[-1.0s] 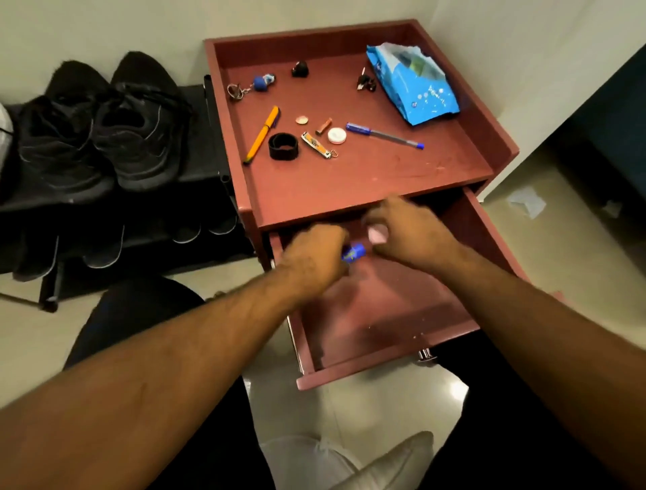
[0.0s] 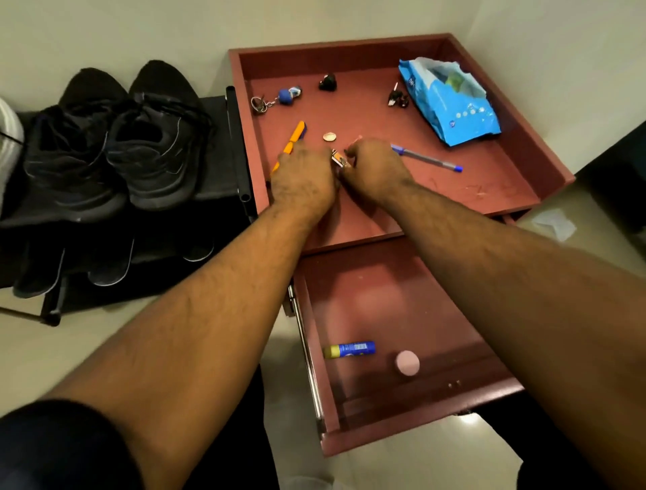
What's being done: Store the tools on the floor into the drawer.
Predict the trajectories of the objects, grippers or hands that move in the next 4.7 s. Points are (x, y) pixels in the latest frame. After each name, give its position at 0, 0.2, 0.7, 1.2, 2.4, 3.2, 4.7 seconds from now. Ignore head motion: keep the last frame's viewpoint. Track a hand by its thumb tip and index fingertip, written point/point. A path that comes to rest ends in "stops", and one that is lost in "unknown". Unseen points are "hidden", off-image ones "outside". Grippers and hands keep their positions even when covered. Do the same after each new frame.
orange and silver nail clipper: (340, 160) (346, 173) (386, 329) stops
round white cap: (368, 156) (368, 156) (368, 156) (368, 156) (425, 290) (393, 291) (393, 291)
blue ballpoint pen: (426, 159) (426, 159) (426, 159) (426, 159) (459, 277) (452, 305) (452, 305)
orange pen: (289, 147) (289, 147) (289, 147) (289, 147) (289, 147) (289, 147) (463, 351)
left hand: (328, 170)/(324, 158) (332, 173)/(334, 162) (368, 308)/(376, 294) (404, 263)/(391, 272) (433, 290)/(427, 275) (381, 187)/(372, 187) (463, 344)/(453, 336)
right hand: (342, 164)/(350, 166) (352, 175)/(359, 176) (396, 327)/(394, 327) (389, 273)/(402, 280) (465, 279)/(465, 283) (421, 236)/(422, 234) (474, 309)/(470, 302)

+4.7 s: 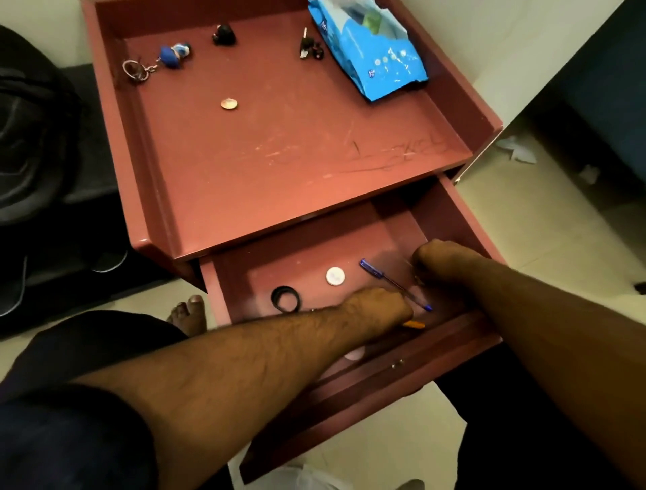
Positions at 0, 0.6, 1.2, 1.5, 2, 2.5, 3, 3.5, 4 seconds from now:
orange pen: (409, 324) (379, 324) stops
keychain with blue figurine: (158, 63) (185, 74) (209, 84) (301, 185) (358, 299) (349, 291) stops
small rounded black object: (224, 35) (224, 35) (224, 35) (224, 35) (224, 35) (224, 35) (232, 35) (301, 154) hidden
small black and silver clip bundle: (311, 46) (311, 46) (311, 46) (311, 46) (311, 46) (311, 46) (329, 100) (356, 177) (393, 251)
left hand: (406, 318)/(398, 311) (165, 64)/(180, 61) (208, 78)/(192, 77) (296, 192)/(291, 175) (349, 305)/(357, 298) (278, 117)/(291, 95) (227, 41)/(229, 24) (312, 168)/(300, 145) (298, 274)/(311, 263)
right hand: (419, 277)/(416, 270) (271, 119)/(268, 111) (246, 117)/(253, 120) (355, 222)/(346, 215) (373, 296)/(378, 296) (337, 187)/(333, 185) (311, 62)/(303, 43) (339, 197)/(344, 169) (400, 259)/(391, 253)

